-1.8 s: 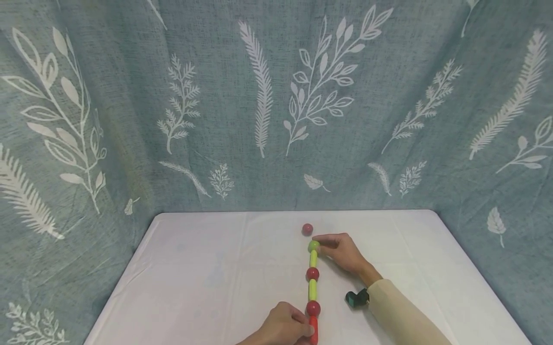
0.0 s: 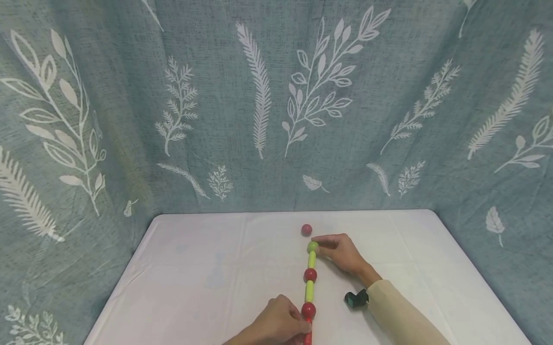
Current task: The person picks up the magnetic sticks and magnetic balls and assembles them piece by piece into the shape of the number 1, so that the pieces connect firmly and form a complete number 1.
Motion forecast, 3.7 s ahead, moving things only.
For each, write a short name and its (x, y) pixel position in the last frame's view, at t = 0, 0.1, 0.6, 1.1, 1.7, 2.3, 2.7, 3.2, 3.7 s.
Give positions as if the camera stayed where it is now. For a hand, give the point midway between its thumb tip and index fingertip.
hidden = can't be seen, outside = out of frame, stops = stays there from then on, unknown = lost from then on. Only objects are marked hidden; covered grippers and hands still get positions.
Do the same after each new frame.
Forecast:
left hand: (295, 323) (296, 323) (295, 323) (294, 324) (287, 313) (274, 228) (289, 220) (298, 225) (294, 228)

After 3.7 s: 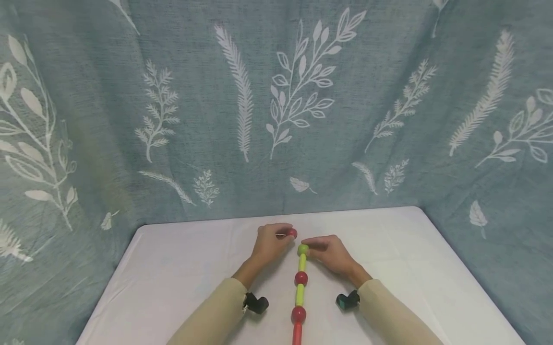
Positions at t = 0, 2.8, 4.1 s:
chain of magnetic sticks and balls: (300, 296) (293, 286) (292, 281)
red magnetic ball: (292, 234) hidden (296, 343)
left hand: (282, 231) outside outside
right hand: (292, 246) (282, 239) (284, 239)

